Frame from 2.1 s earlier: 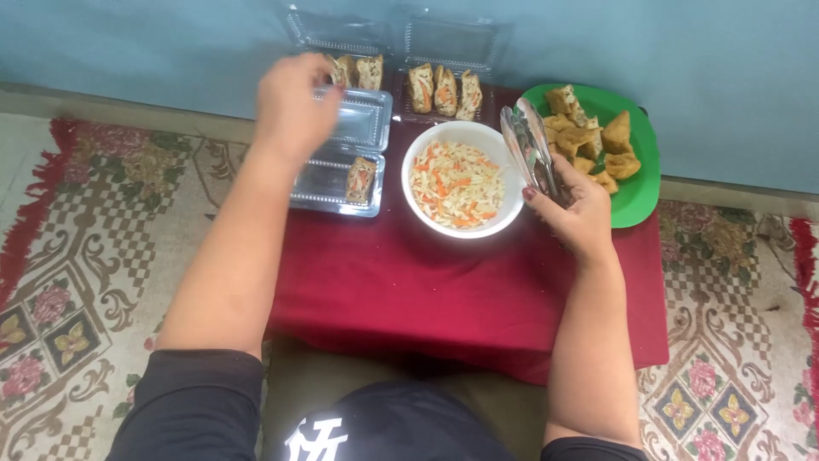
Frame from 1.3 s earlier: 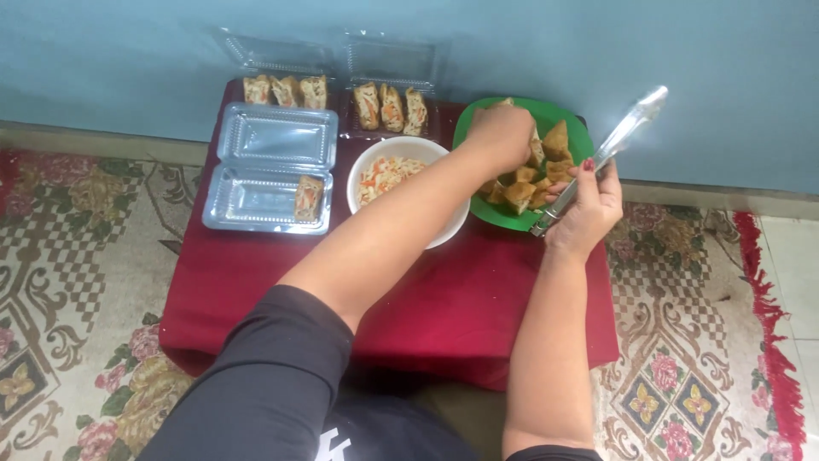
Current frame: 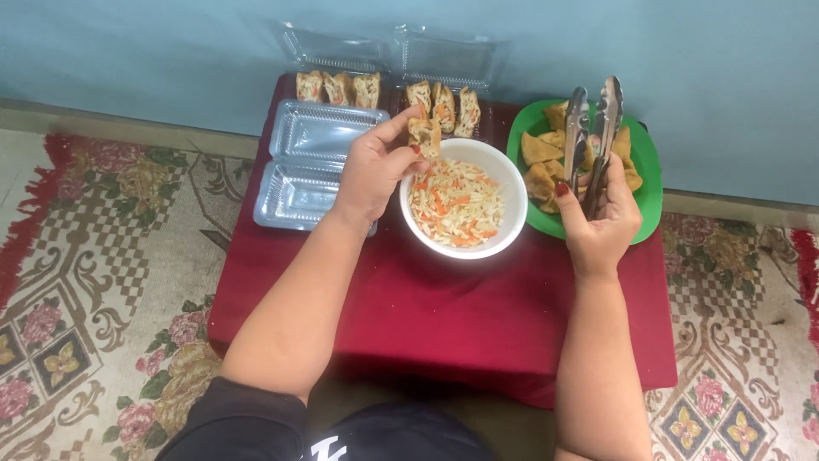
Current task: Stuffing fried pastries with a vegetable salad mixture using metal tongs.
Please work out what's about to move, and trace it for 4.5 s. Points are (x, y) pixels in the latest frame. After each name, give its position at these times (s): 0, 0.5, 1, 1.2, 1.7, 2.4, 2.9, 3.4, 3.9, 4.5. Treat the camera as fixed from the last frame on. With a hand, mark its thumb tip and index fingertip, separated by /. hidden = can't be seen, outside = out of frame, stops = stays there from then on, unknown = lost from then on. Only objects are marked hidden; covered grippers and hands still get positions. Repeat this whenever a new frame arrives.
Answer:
metal tongs: (590, 147) (568, 147) (568, 148) (567, 148) (567, 148) (563, 149) (549, 162) (541, 164) (541, 163) (557, 174)
left hand: (419, 156)/(418, 109) (422, 156)/(419, 115) (432, 151)/(427, 122) (426, 160)/(427, 123) (428, 162)/(426, 115) (418, 149)/(417, 130) (422, 145)/(422, 115) (430, 143)/(410, 140) (428, 153)/(434, 125) (424, 154)/(437, 118)
right hand: (555, 180)/(600, 147) (544, 182)/(585, 148) (543, 184)/(585, 150) (543, 184)/(584, 150) (541, 184)/(585, 149) (541, 184)/(584, 150) (538, 184)/(566, 153) (530, 187)/(558, 156) (528, 190)/(560, 158) (574, 212)/(577, 145)

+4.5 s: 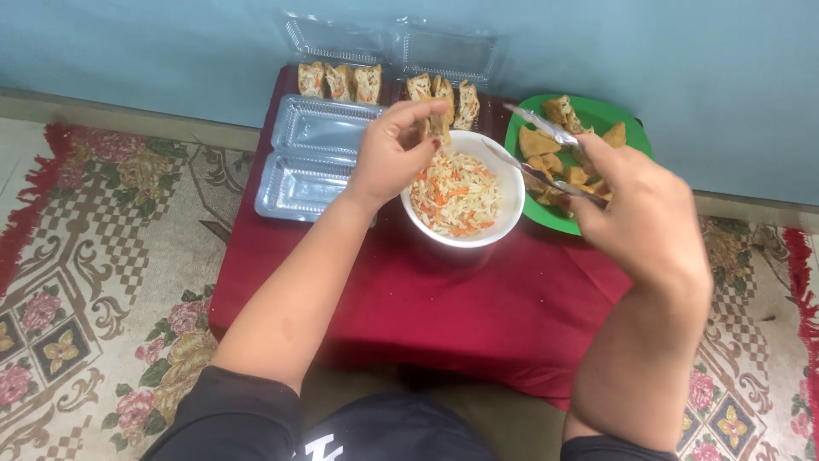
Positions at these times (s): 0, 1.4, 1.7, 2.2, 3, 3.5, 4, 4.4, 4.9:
metal tongs: (566, 166) (564, 185) (563, 172) (537, 170) (569, 179) (541, 190) (531, 187) (548, 150) (526, 141)
left hand: (431, 145)/(445, 109) (433, 153)/(439, 117) (441, 163)/(451, 122) (442, 168)/(453, 125) (439, 153)/(461, 130) (429, 150)/(429, 104) stops
right hand: (582, 204)/(587, 137) (588, 206)/(556, 166) (589, 200)/(567, 152) (559, 190)/(534, 154) (595, 207)/(568, 152) (561, 212)/(526, 173) (538, 203)/(513, 173) (563, 174)/(539, 118) (539, 167)/(518, 117)

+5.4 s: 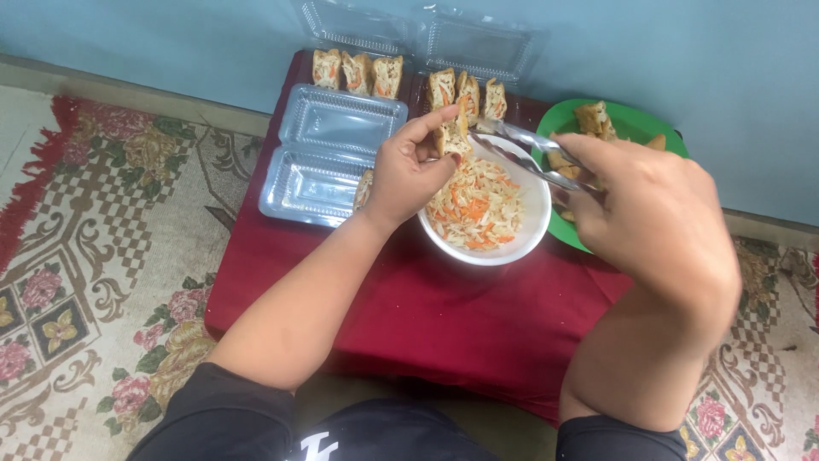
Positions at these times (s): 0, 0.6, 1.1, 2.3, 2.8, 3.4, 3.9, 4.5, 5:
metal tongs: (576, 169) (562, 207) (542, 209) (571, 217) (542, 214) (583, 199) (568, 183) (589, 180) (601, 182)
golden fried pastry: (450, 134) (450, 134) (449, 135) (451, 139) (450, 140) (459, 145) (462, 154) (459, 146) (459, 147)
left hand: (452, 164)/(457, 111) (452, 162)/(456, 109) (454, 159)/(452, 105) (454, 165)/(462, 113) (456, 163)/(457, 112) (455, 171)/(471, 121) (460, 179)/(478, 130) (454, 159)/(462, 131) (452, 160)/(461, 139)
right hand: (588, 200)/(564, 135) (565, 230)/(548, 187) (539, 233)/(530, 200) (582, 238)/(557, 201) (541, 232)/(532, 208) (605, 223)/(578, 178) (586, 205)/(561, 147) (612, 216)/(582, 141) (621, 222)/(604, 149)

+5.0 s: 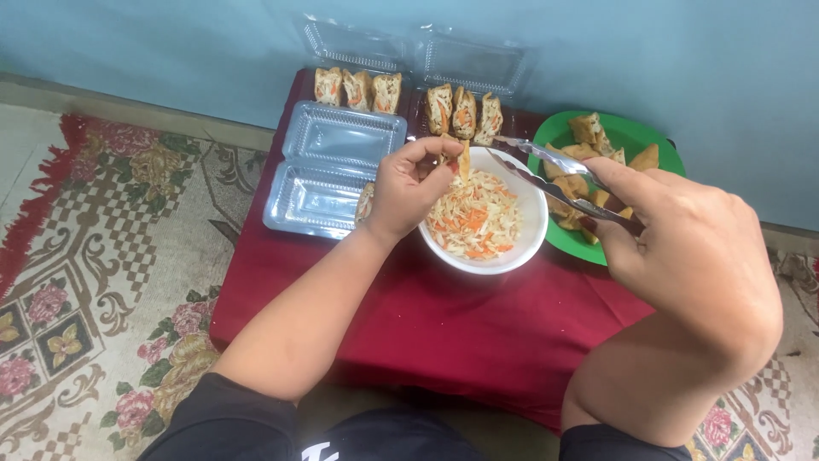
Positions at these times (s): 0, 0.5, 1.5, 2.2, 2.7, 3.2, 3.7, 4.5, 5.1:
metal tongs: (595, 192) (595, 191) (596, 195) (562, 216) (525, 210) (584, 218) (537, 221) (587, 198) (536, 202)
golden fried pastry: (456, 159) (456, 158) (454, 164) (446, 144) (442, 139) (443, 142) (443, 143) (447, 144) (450, 154)
left hand: (449, 172)/(457, 152) (443, 171)/(457, 153) (445, 179)/(457, 152) (444, 166)/(449, 129) (443, 167)/(441, 116) (440, 172)/(443, 122) (441, 174)/(444, 122) (444, 175)/(447, 122) (451, 179)/(457, 129)
right hand: (616, 230)/(596, 160) (620, 232)/(595, 159) (622, 242)/(597, 163) (562, 243)/(544, 194) (520, 227)/(503, 201) (599, 245)/(567, 191) (540, 230)/(520, 200) (603, 209)/(573, 167) (552, 211)/(535, 170)

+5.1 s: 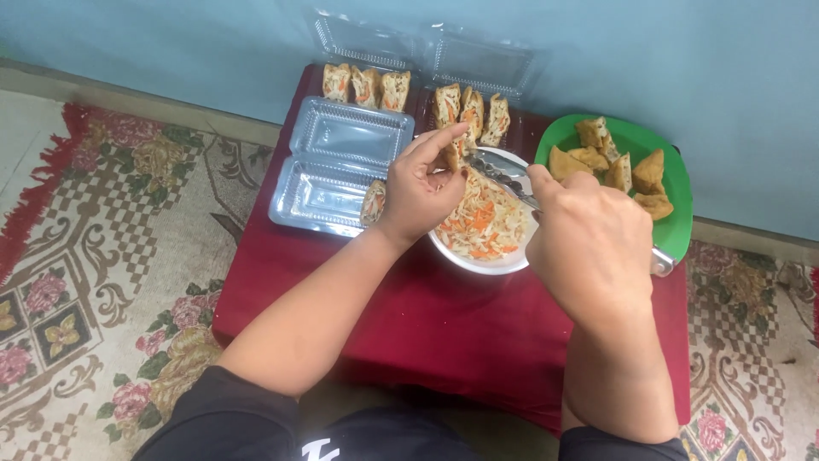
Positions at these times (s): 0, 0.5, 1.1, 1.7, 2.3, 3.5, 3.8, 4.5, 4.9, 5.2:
metal tongs: (544, 201) (568, 207) (598, 216) (587, 235) (574, 225) (563, 207) (581, 204) (580, 210) (582, 213) (576, 219)
left hand: (458, 176)/(467, 127) (453, 172)/(460, 128) (444, 167)/(450, 136) (454, 177)/(462, 127) (455, 183)/(461, 123) (456, 184)/(475, 150) (449, 180)/(468, 151) (448, 178)/(461, 147) stops
right hand: (560, 210)/(544, 169) (592, 215)/(569, 180) (613, 240)/(595, 179) (599, 259)/(562, 213) (587, 252)/(557, 209) (568, 229)/(560, 193) (590, 226)/(576, 179) (595, 234)/(573, 179) (601, 237)/(580, 175) (592, 240)/(569, 195)

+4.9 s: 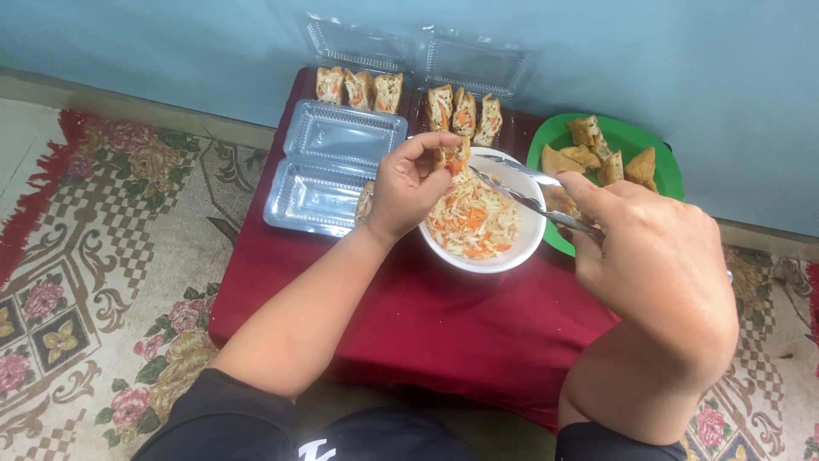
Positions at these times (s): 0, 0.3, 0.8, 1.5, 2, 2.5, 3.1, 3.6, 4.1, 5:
metal tongs: (576, 210) (569, 216) (561, 208) (564, 206) (568, 208) (570, 207) (550, 229) (527, 225) (591, 208) (571, 194)
left hand: (444, 178)/(455, 144) (448, 179)/(454, 142) (452, 181)/(455, 144) (447, 177)/(452, 137) (444, 169)/(444, 121) (443, 175)/(451, 127) (439, 165)/(430, 127) (445, 164)/(452, 138) (444, 180)/(457, 129) (451, 183)/(459, 135)
right hand: (595, 234)/(572, 172) (586, 238)/(562, 193) (575, 229)/(556, 184) (574, 226)/(564, 194) (583, 235)/(566, 189) (593, 234)/(574, 176) (558, 251)/(526, 205) (522, 244)/(511, 216) (599, 233)/(578, 185) (583, 225)/(559, 169)

